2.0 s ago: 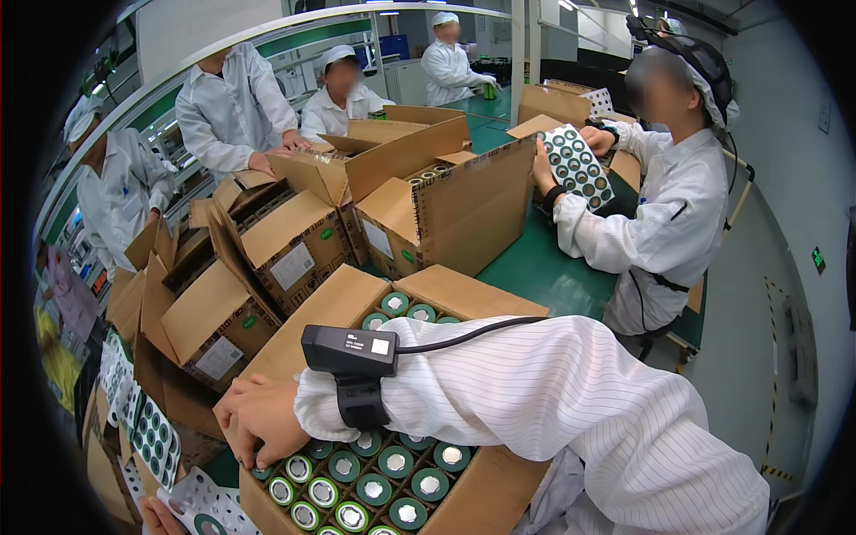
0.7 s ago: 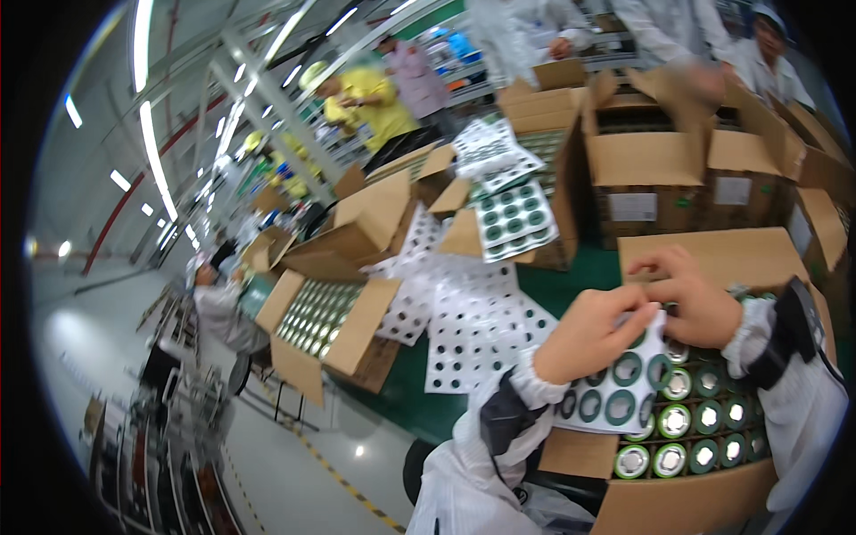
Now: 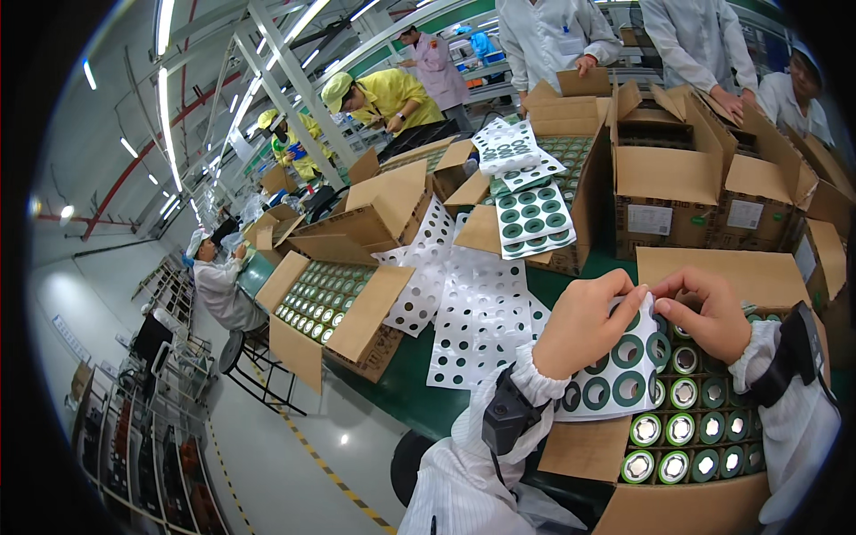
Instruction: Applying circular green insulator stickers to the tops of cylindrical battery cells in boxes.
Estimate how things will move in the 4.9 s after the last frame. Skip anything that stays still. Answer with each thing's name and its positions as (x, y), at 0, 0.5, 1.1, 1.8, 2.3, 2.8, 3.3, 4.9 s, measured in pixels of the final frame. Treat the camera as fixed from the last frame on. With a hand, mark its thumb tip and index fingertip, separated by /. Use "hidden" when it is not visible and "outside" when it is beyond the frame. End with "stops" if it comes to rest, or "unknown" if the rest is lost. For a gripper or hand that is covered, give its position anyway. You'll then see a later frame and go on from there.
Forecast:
white sheet of green ring stickers: (615, 364) (615, 359) (611, 354) (612, 357) (620, 347) (646, 365) stops
green ring sticker: (658, 350) (655, 339) (652, 334) (658, 329) hidden hidden hidden hidden
green ring sticker: (655, 388) (651, 378) (646, 373) (653, 368) (667, 368) (686, 392) (675, 404) (683, 399)
green ring sticker: (629, 389) (629, 380) (622, 378) (630, 373) (637, 372) (657, 390) (648, 402) (654, 398)
left hand: (642, 293)/(624, 302) (637, 287)/(618, 296) (629, 282)/(613, 292) (632, 282)/(616, 288) (639, 263)/(636, 284) (674, 291)/(660, 310) (675, 298)/(661, 316) (678, 297)/(662, 312)
right hand: (663, 306)/(659, 296) (660, 317)/(660, 311) (658, 323)/(663, 321) (673, 315)/(679, 311) (687, 266)/(687, 269) (685, 284)/(690, 286) (682, 300)/(691, 299) (686, 301)/(694, 300)

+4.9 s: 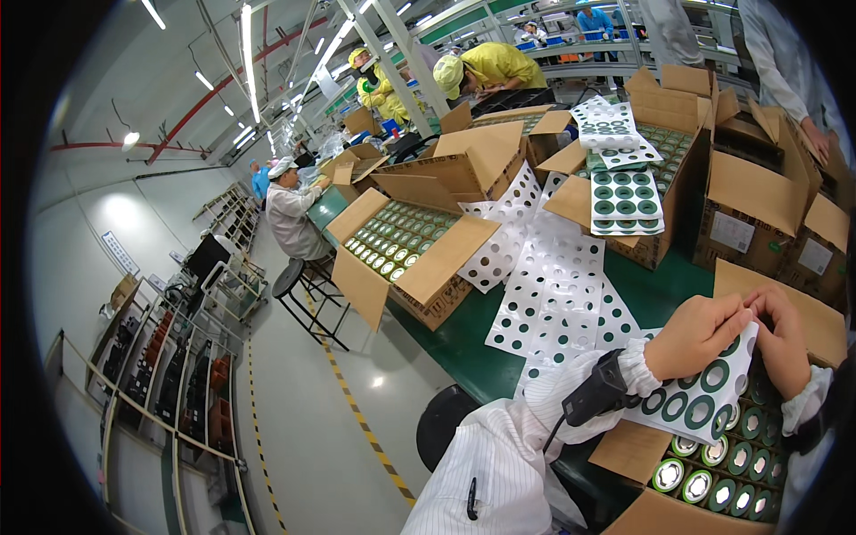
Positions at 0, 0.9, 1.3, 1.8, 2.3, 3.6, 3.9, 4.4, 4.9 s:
white sheet of green ring stickers: (695, 381) (691, 372) (681, 361) (686, 367) (688, 367) stops
green ring sticker: (722, 421) (672, 410) (658, 398) (667, 404) (668, 404) (671, 406) (676, 410) (690, 410) (692, 409)
green ring sticker: (698, 412) hidden hidden hidden hidden hidden hidden (668, 400) (670, 398)
left hand: (746, 315)/(727, 327) (708, 289)/(705, 323) (696, 278)/(697, 312) (701, 282)/(701, 317) (704, 282)/(703, 316) (707, 285)/(702, 317) (706, 293)/(703, 319) (719, 296)/(710, 323) (723, 297)/(720, 323)
right hand: (749, 324)/(756, 325) (739, 317)/(745, 325) (739, 320)/(739, 322) (740, 325)/(741, 331) (734, 326)/(741, 332) (735, 329)/(741, 325) (738, 339)/(742, 327) (738, 346)/(742, 343) (718, 379)/(738, 359)

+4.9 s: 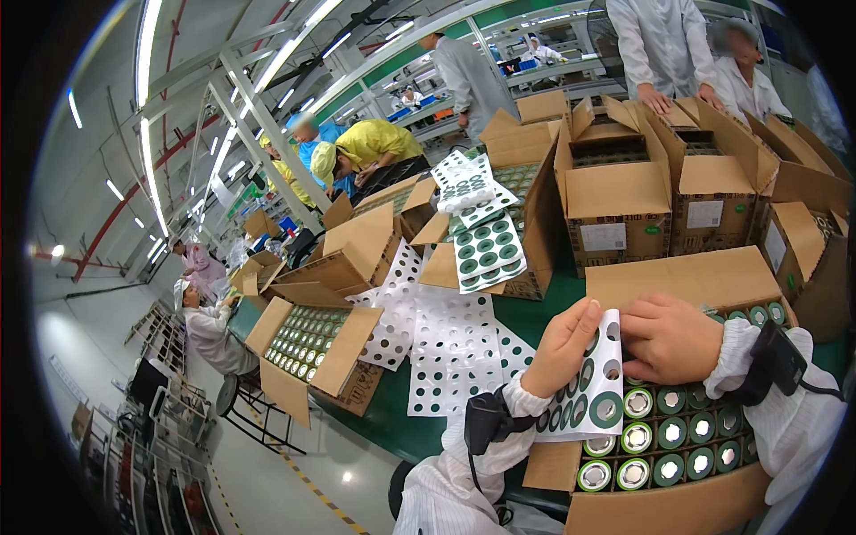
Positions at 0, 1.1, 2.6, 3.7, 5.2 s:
white sheet of green ring stickers: (590, 381) (588, 379) (561, 355) (572, 358) (548, 368)
green ring sticker: (606, 409) (605, 408) (600, 359) (637, 352) (639, 352)
green ring sticker: (578, 409) (576, 409) (576, 376) (605, 372) (544, 406)
left hand: (595, 306)/(605, 327) (590, 305)/(598, 326) (539, 283)/(534, 310) (575, 283)/(559, 291) (528, 287)/(533, 309)
right hand: (623, 374)/(639, 348) (631, 358)/(638, 347) (609, 363)/(617, 350) (650, 342)/(648, 328) (643, 350)/(651, 347)

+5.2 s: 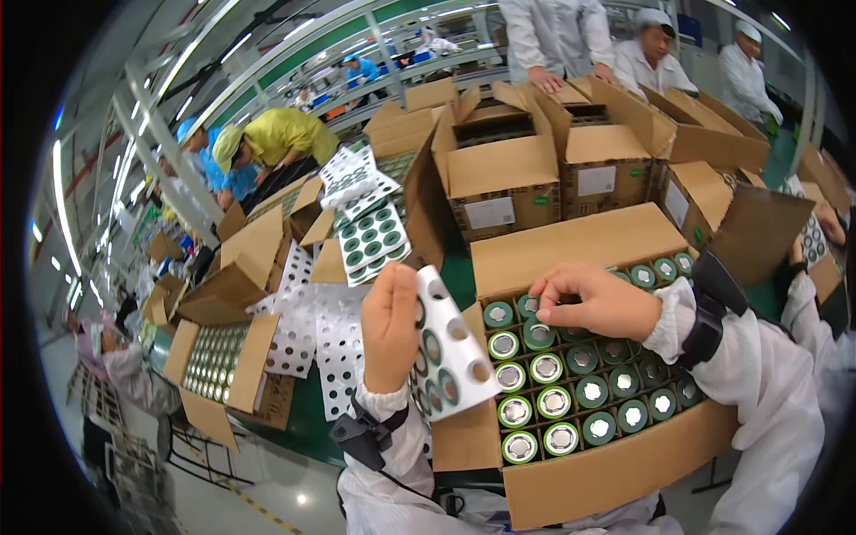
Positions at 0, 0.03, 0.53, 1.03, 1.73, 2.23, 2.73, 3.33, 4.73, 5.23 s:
white sheet of green ring stickers: (445, 348) (445, 349) (478, 352) (477, 354) (481, 351) (480, 351) (481, 353) (482, 353) (505, 374) (498, 363)
green ring sticker: (539, 318) (539, 318) (535, 335) stops
green ring sticker: hidden hidden hidden hidden hidden hidden hidden hidden (497, 337) (510, 313)
green ring sticker: (449, 387) (440, 392) (468, 381) (465, 383) (467, 383) (467, 383) (470, 383) (474, 382) (519, 404) (549, 377)
left hand: (409, 268)/(419, 290) (405, 271)/(419, 294) (455, 269)/(472, 294) (457, 270)/(475, 296) (459, 270)/(476, 296) (458, 271)/(475, 295) (459, 269)/(476, 295) (464, 269)/(481, 295) (499, 301)/(485, 318) (479, 296)/(465, 315)
right hand: (544, 316)/(552, 312) (544, 318)/(552, 315) (536, 324)/(549, 322) (538, 327)/(549, 323) (539, 326)/(549, 324) (538, 327)/(550, 324) (543, 328)/(545, 317) (535, 361)/(552, 349) (517, 376)/(533, 332) (539, 345)/(542, 305)

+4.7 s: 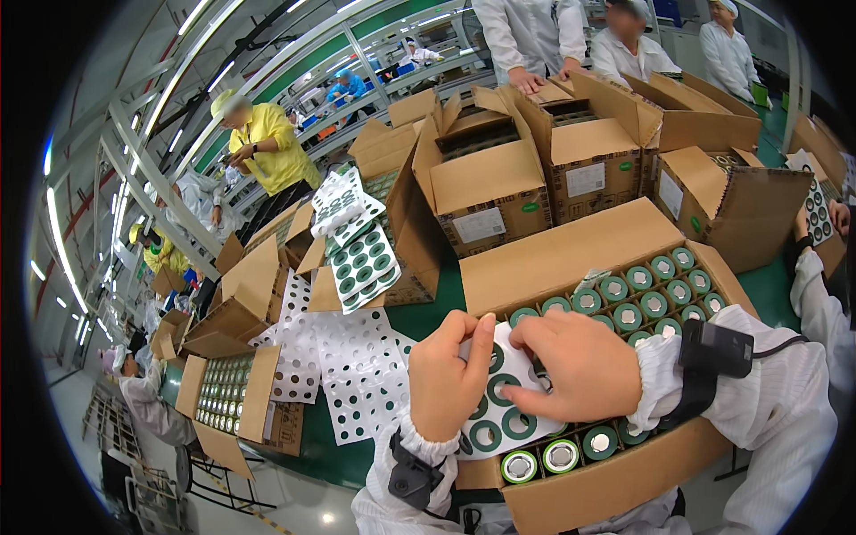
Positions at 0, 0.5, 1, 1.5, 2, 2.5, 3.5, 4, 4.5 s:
white sheet of green ring stickers: (502, 395) (493, 384) (486, 374) (452, 373) (442, 376) (469, 404) (384, 391) (339, 410) (352, 394)
green ring sticker: (491, 357) (501, 333) (487, 311) (443, 307) (424, 322) (450, 319) (506, 313) (491, 334) (496, 364)
green ring sticker: (518, 423) (546, 395) (542, 370) (510, 354) hidden hidden (434, 404) (388, 441) (400, 412)
left hand: (489, 322)/(477, 339) (466, 320)/(456, 338) (449, 324)/(433, 353) (399, 321)/(386, 359) (393, 326)/(394, 360) (419, 334)/(415, 370) (315, 340)/(329, 376) (247, 366)/(287, 386) (264, 352)/(297, 382)
right hand: (514, 395)/(526, 350) (534, 361)/(534, 321) (529, 357)/(529, 324) (507, 362)/(512, 325) outside (503, 390)/(485, 353) (510, 299)/(523, 304) (496, 338)/(509, 339) (496, 350)/(506, 349)

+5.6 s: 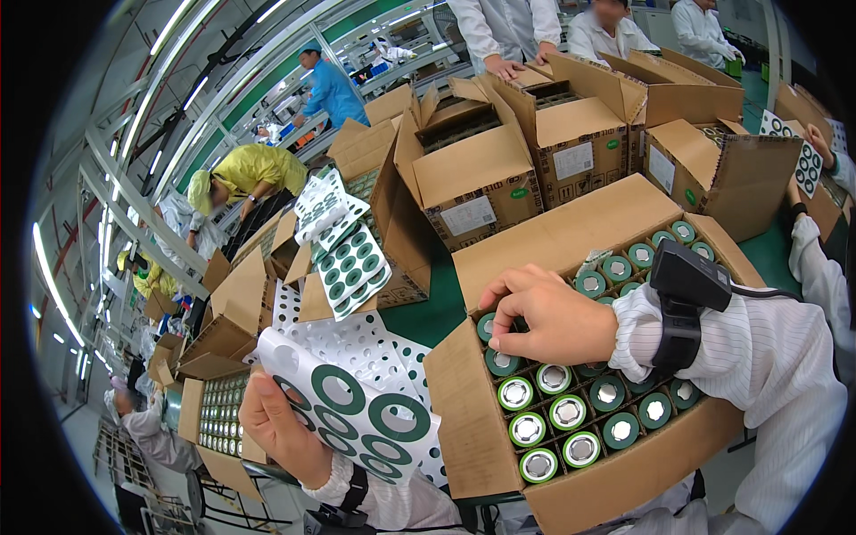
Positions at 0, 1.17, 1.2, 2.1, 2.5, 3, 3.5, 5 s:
white sheet of green ring stickers: (345, 405) (358, 407) (357, 407) (361, 403) (360, 404) (410, 395) (430, 381) hidden
green ring sticker: (397, 416) (412, 412) (412, 412) (415, 409) (415, 411) (469, 379) (489, 363) (517, 386)
left hand: (249, 375)/(291, 399) (262, 372)/(299, 399) (261, 371)/(299, 399) (268, 370)/(304, 396) (264, 373)/(302, 398) (345, 347)/(338, 390) (385, 330)/(372, 365) unknown
right hand: (503, 343)/(514, 342) (511, 360)/(513, 347) (511, 363)/(514, 350) (520, 397)/(524, 386) (510, 402)/(522, 383) (484, 333)/(495, 332) (497, 350)/(502, 342) (516, 371)/(531, 365)

